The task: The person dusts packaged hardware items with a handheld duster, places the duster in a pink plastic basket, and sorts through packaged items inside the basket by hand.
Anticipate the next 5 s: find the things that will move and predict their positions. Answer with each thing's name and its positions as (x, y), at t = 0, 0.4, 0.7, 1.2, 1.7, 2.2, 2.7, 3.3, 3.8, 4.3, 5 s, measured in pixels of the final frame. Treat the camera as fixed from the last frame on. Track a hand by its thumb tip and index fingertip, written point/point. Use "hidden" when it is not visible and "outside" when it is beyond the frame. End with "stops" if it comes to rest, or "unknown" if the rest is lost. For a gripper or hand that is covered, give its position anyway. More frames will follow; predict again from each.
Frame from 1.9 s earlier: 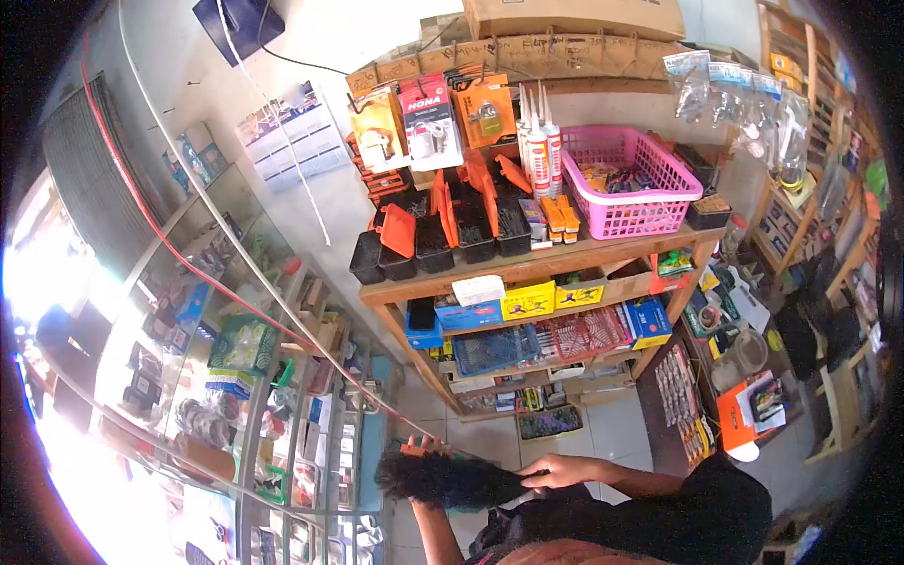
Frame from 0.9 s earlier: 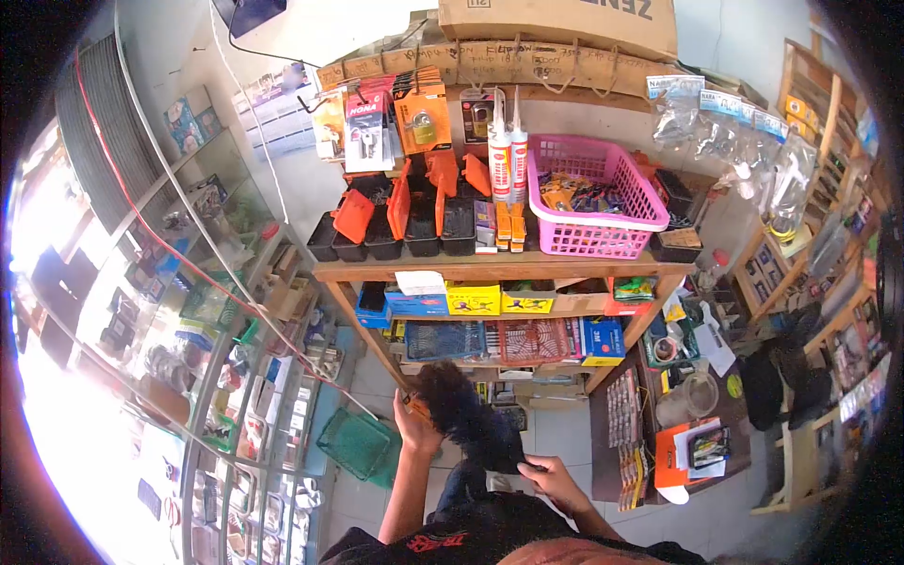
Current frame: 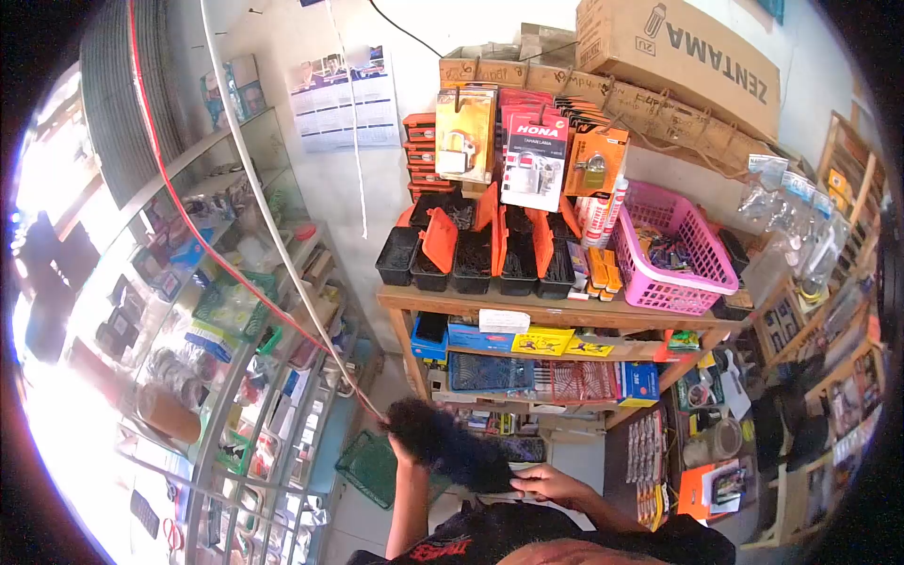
black feather duster with pink handle: (455, 452) (457, 437) (472, 434) (508, 420) (516, 390) (527, 384) (530, 377) (535, 382) (512, 393) (513, 400) (523, 396)
orange carded padlock package: hidden hidden hidden hidden hidden hidden (483, 299) (485, 323) (473, 318) (471, 329) (471, 332)
left hand: (390, 410)/(417, 395) (409, 388)/(436, 377) (414, 386)/(439, 374) (438, 372)/(474, 357) (441, 327)/(483, 307) (443, 324)/(492, 301) (450, 302)/(511, 284) (442, 313)/(501, 297) (440, 307)/(500, 293) (433, 315)/(490, 302) (439, 323)/(491, 309)
right hand: (513, 486)/(509, 486) (512, 478)/(519, 489) (532, 465)/(537, 476) (567, 455)/(572, 464) (574, 428)/(576, 437) (583, 425)/(592, 436) (584, 426)/(596, 437) (572, 428)/(581, 444) (566, 433)/(581, 445) (558, 444)/(568, 456) (570, 434)/(583, 447)

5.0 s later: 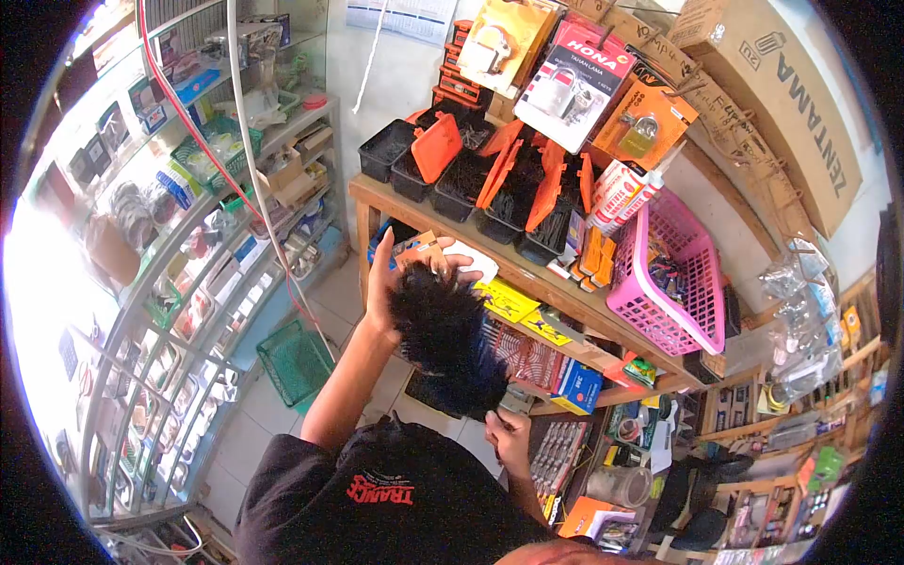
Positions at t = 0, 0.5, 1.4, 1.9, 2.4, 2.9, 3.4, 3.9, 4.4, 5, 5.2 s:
black feather duster with pink handle: (455, 350) (473, 337) (461, 361) (480, 345) (500, 341) (519, 339) (543, 344) (540, 345) (518, 339) (560, 323) (559, 311)
orange carded padlock package: (421, 254) hidden hidden (442, 250) hidden hidden hidden hidden hidden hidden hidden
left hand: (390, 230)/(455, 239) (440, 286)/(481, 282) (420, 276)/(447, 279) (409, 229)/(467, 231) (476, 283)/(522, 276) (507, 314)/(548, 318) (519, 318)/(554, 329) (517, 317)/(541, 321) (500, 307)/(530, 312) (505, 318)/(535, 324) (517, 340)/(547, 354)
right hand: (487, 414)/(493, 433) (479, 407)/(483, 427) (498, 423)/(498, 437) (493, 420)/(489, 426) (500, 420)/(496, 438) (502, 420)/(498, 438) (513, 419)/(505, 431) (519, 416)/(509, 417) (500, 441)/(486, 437) (517, 439)/(502, 439) (512, 429)/(498, 427)

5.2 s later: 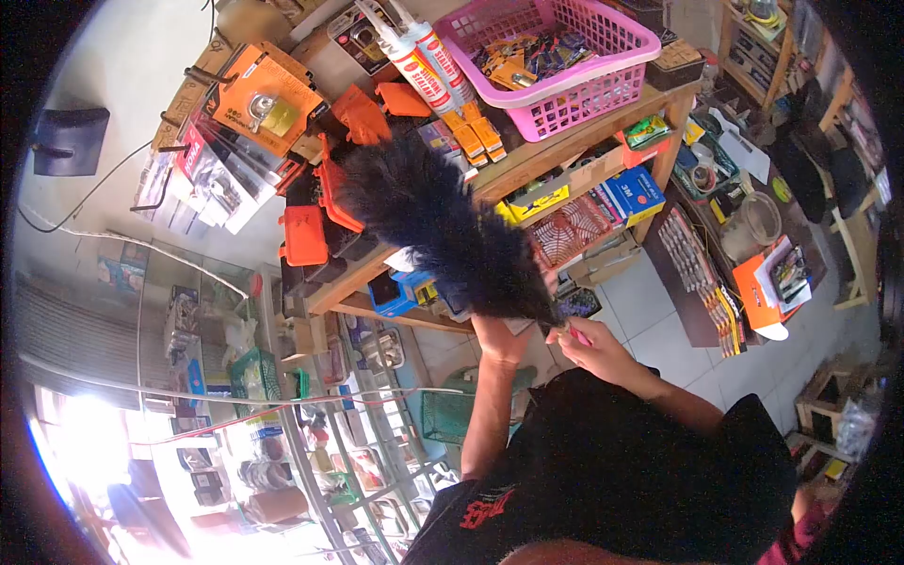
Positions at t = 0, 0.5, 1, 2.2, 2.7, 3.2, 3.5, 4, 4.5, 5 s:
black feather duster with pink handle: (452, 237) (469, 275) (463, 303) (602, 26) (552, 40) stops
orange carded padlock package: hidden hidden hidden (453, 316) (432, 317) (348, 187) (301, 43) (297, 61) (304, 54) (321, 31)
left hand: (477, 278)/(517, 252) (422, 270)/(450, 237) (400, 291)/(431, 246) (430, 308)/(443, 303) (417, 308)/(425, 293) (331, 200)/(315, 186) (283, 198)/(297, 156) (506, 333)/(509, 323) (502, 417)/(503, 418) (500, 417)/(502, 417)
right hand: (556, 339)/(550, 346) (563, 348)/(561, 370) (567, 358)/(580, 377) (652, 141)/(644, 100) (541, 188)/(564, 112) (410, 175)/(399, 158) (364, 41)/(366, 50) (348, 51)/(352, 61) (334, 44)/(344, 51) (344, 47)/(366, 15)

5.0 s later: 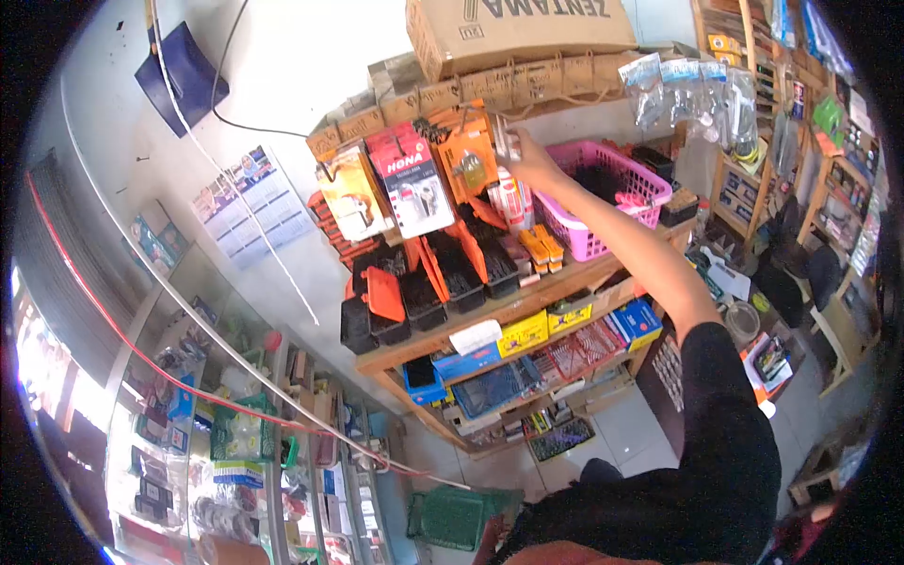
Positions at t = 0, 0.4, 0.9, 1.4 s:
black feather duster with pink handle: (605, 185) (602, 187) (619, 163) (623, 159)
left hand: (507, 513)/(506, 515) (508, 501)/(505, 504) (569, 354)/(583, 359) (583, 193)/(566, 186)
right hand: (493, 152)/(506, 136) (610, 211)/(610, 203) (645, 142)/(631, 154) (640, 147)/(631, 157)

